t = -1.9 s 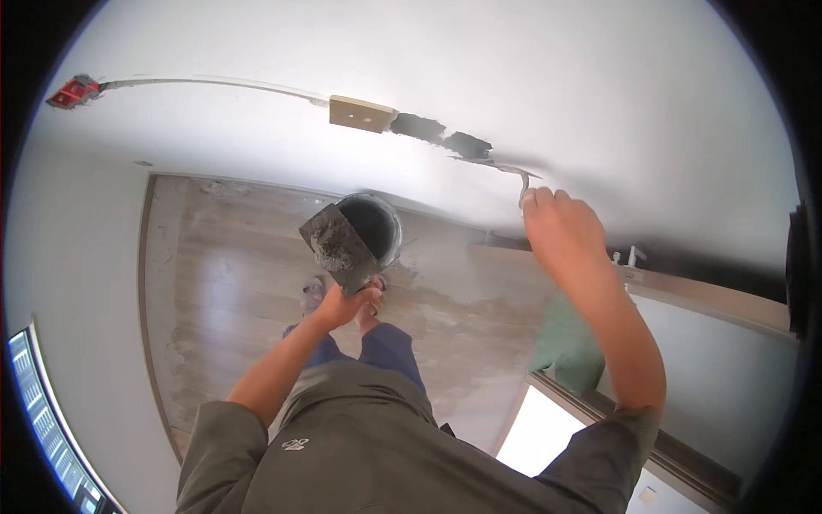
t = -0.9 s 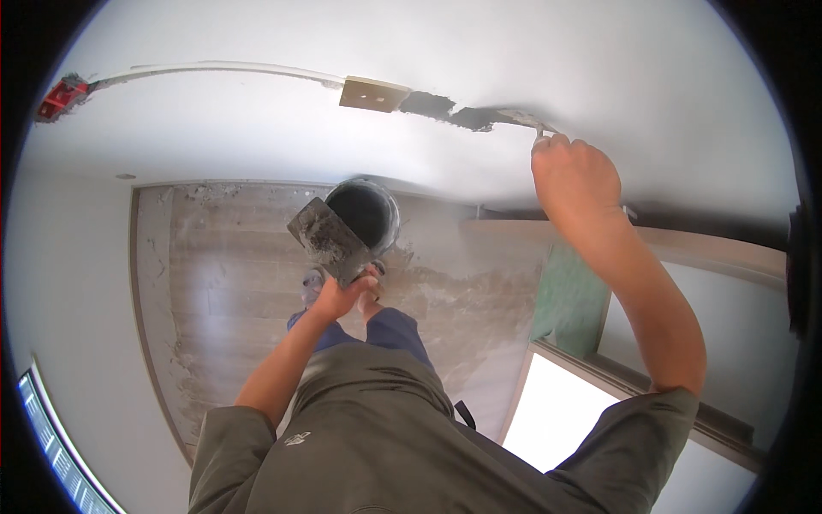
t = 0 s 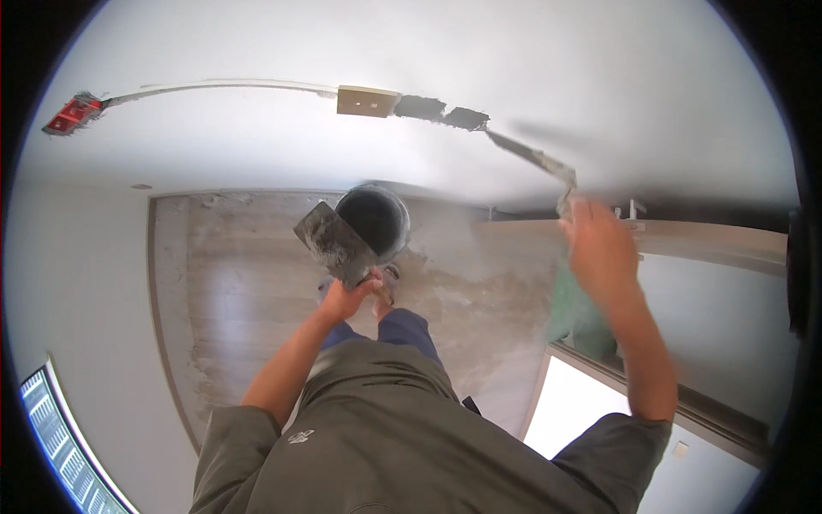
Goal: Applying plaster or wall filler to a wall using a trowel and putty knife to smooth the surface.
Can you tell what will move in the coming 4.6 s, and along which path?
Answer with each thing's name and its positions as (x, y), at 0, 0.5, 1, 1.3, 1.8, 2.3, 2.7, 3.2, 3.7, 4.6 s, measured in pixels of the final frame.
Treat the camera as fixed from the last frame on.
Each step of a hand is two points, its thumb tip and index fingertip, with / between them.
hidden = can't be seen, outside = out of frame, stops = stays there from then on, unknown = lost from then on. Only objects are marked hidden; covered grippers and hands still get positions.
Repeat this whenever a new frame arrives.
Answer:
rectangular steel trowel with wooden handle: (340, 249) (329, 251) (318, 262) (320, 263) (323, 260) (323, 260) (326, 261) (329, 261) (322, 266) (313, 265)
plaster-crusted steel trowel with wooden handle: (542, 161) (463, 185) (442, 147) (435, 145) (437, 146) (437, 148) (438, 158) (437, 175) (435, 169) (422, 175)
left hand: (377, 284)/(377, 276) (368, 287)/(367, 281) (359, 297)/(355, 288) (362, 298)/(360, 289) (365, 296)/(362, 289) (364, 297)/(361, 290) (366, 298)/(364, 292) (368, 299)/(368, 292) (362, 303)/(362, 296) (349, 305)/(347, 296)
right hand: (569, 221)/(578, 209) (457, 225)/(456, 216) (432, 184)/(426, 176) (429, 183)/(422, 178) (430, 185)/(423, 180) (429, 187)/(423, 182) (434, 193)/(428, 191) (435, 212)/(431, 209) (432, 205)/(421, 202) (423, 205)/(413, 206)

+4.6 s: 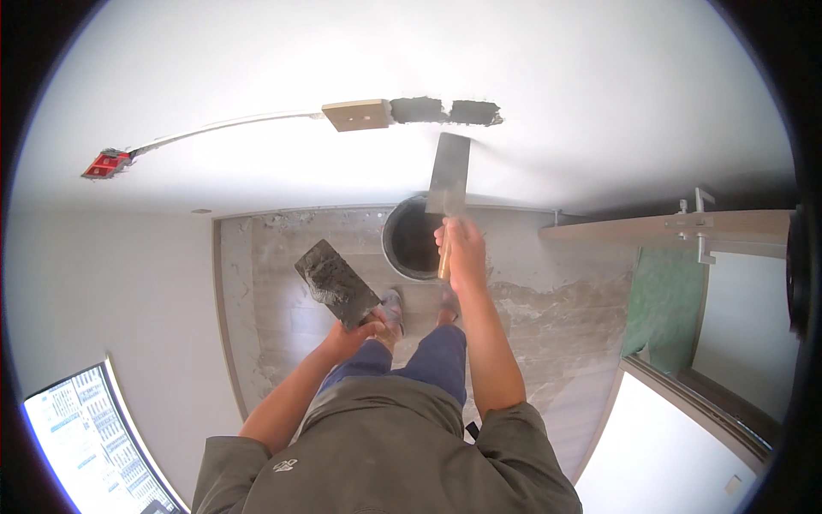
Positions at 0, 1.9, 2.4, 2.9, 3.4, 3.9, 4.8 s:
rectangular steel trowel with wooden handle: (342, 288) (363, 282) (358, 281) (353, 278) (352, 283) (356, 273) (420, 265)
plaster-crusted steel trowel with wooden handle: (447, 186) (510, 103) (520, 107) (539, 137) (534, 110) (546, 213) (490, 247)
left hand: (380, 328)/(378, 319) (399, 319)/(401, 311) (395, 318)/(397, 311) (390, 319)/(391, 309) (387, 320)/(389, 313) (387, 316)/(390, 310) (451, 305)/(447, 297)
right hand: (450, 219)/(442, 221) (558, 162)/(556, 151) (563, 175)/(563, 157) (571, 196)/(572, 186) (571, 176)/(570, 161) (564, 282)/(579, 269) (511, 287)/(514, 272)

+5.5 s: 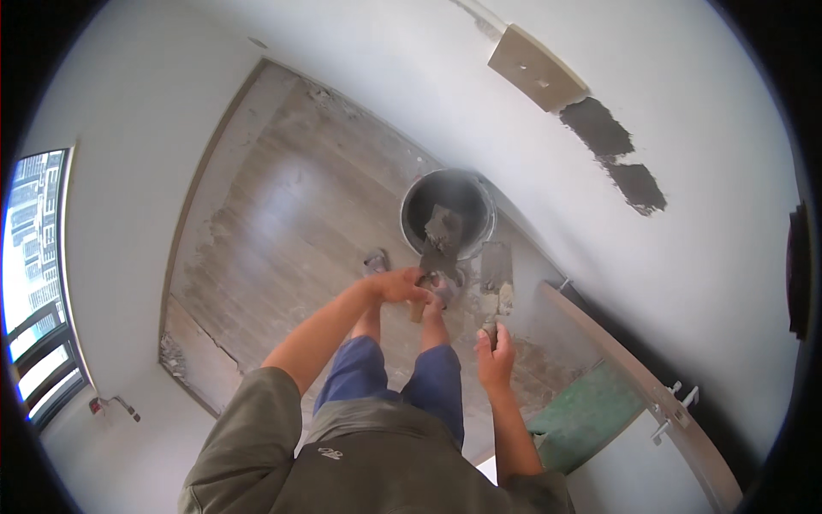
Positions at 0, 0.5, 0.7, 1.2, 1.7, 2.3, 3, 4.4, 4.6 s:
rectangular steel trowel with wooden handle: (435, 257) (437, 241) (442, 236) (440, 238) (416, 244) (421, 252) (415, 257) (381, 252) (388, 232)
plaster-crusted steel trowel with wooden handle: (496, 285) (458, 228) (469, 234) (475, 256) (456, 249) (462, 257) (470, 223) (445, 227) (462, 233)
left hand: (431, 298)/(436, 286) (437, 255)/(436, 256) (434, 259)/(433, 264) (435, 267)/(437, 265) (403, 266)/(410, 277) (408, 276)/(410, 283) (403, 282)/(404, 287) (387, 283)/(390, 287) (391, 270)/(393, 271)
right hand: (481, 331)/(491, 322) (459, 264)/(467, 255) (461, 258)/(468, 258) (476, 273)/(477, 282) (460, 266)/(461, 277) (459, 278)/(462, 284) (471, 229)/(478, 234) (466, 246)/(471, 239) (476, 280)/(484, 268)

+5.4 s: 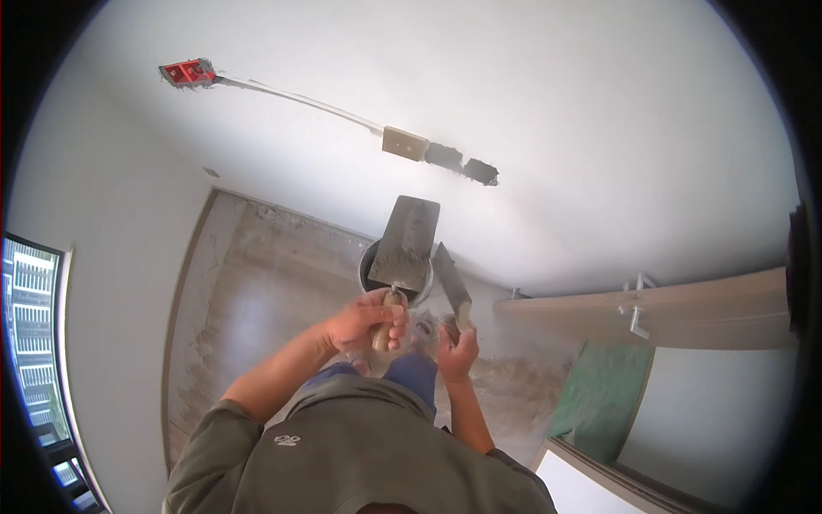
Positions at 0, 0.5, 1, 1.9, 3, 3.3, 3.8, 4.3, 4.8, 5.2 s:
rectangular steel trowel with wooden handle: (403, 254) (392, 268) (351, 212) (363, 164) (360, 194) (361, 198) (357, 194) (362, 196) stops
plaster-crusted steel trowel with wooden handle: (453, 288) (429, 278) (476, 276) (438, 221) (373, 210) (367, 198) (364, 194) (372, 189) (375, 175) (378, 161)
left hand: (399, 310)/(402, 309) (383, 317)/(384, 319) (371, 253)/(379, 251) (398, 185)/(395, 176) (341, 234)/(351, 228) (342, 235)/(351, 230) (340, 230)/(348, 227) (346, 231)/(351, 227) stops
right hand: (442, 327)/(456, 323) (461, 320)/(442, 326) (484, 321)/(475, 315) (421, 282)/(440, 264) (361, 271)/(379, 246) (358, 249)/(375, 228) (343, 246)/(368, 224) (356, 238)/(379, 218) (362, 220)/(383, 204) (369, 202)/(388, 192)

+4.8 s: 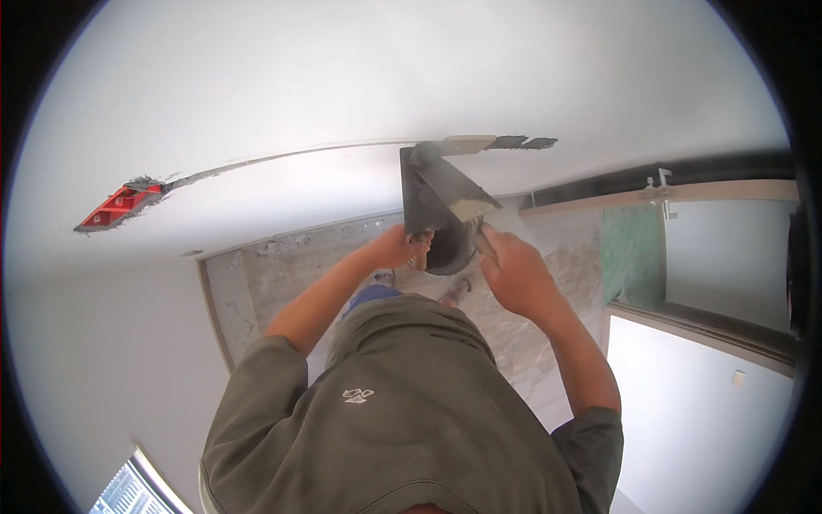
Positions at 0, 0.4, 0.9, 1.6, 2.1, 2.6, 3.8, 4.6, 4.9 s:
plaster-crusted steel trowel with wooden handle: (462, 197) (466, 183) (470, 159) (469, 173) (447, 143) (463, 164) (439, 199) (471, 166) (471, 154)
right hand: (485, 256)/(488, 226) (494, 241)/(494, 215) (495, 209)/(503, 204) (504, 227)/(506, 217) (479, 182)/(493, 186) (496, 211)/(511, 218) (451, 266)/(458, 232) (498, 220)/(499, 209) (496, 195)/(507, 198)

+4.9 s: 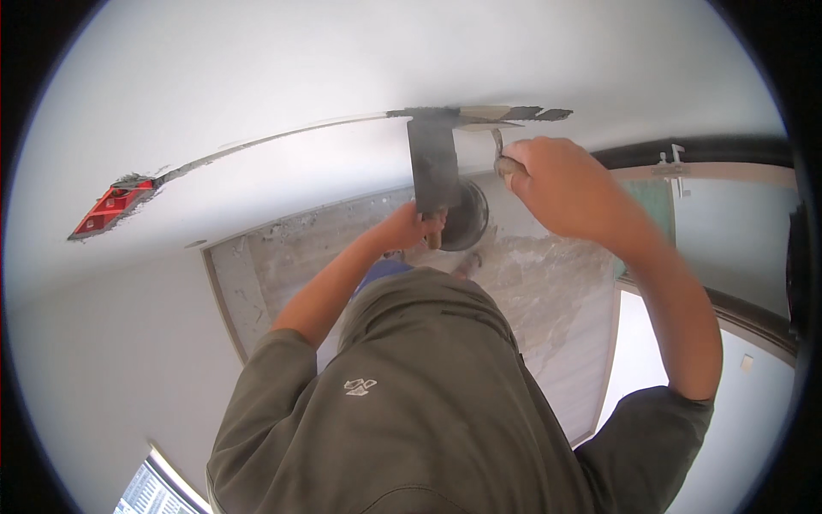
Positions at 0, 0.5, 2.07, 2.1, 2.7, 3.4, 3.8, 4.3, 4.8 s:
rectangular steel trowel with wooden handle: (434, 175) (435, 176) (422, 172) (422, 172) (420, 178) (449, 216) (457, 227) (437, 225) (399, 188)
plaster-crusted steel trowel with wooden handle: (488, 126) (492, 126) (520, 191) (521, 192) (521, 202) (514, 236) (476, 234) (473, 228) (462, 187)
left hand: (438, 227)/(441, 219) (440, 226)/(443, 215) (418, 218)/(424, 211) (415, 219)/(422, 211) (410, 219)/(416, 213) (439, 264)/(446, 252) (453, 250)/(456, 245) (439, 252)/(441, 249) (441, 200)/(433, 191)
right hand: (516, 170)/(528, 174) (528, 176)/(540, 178) (532, 280)/(538, 249) (531, 280)/(537, 250) (524, 283)/(534, 253) (508, 285)/(518, 267) (478, 260)/(481, 249) (481, 246)/(478, 254) (482, 234)/(473, 225)

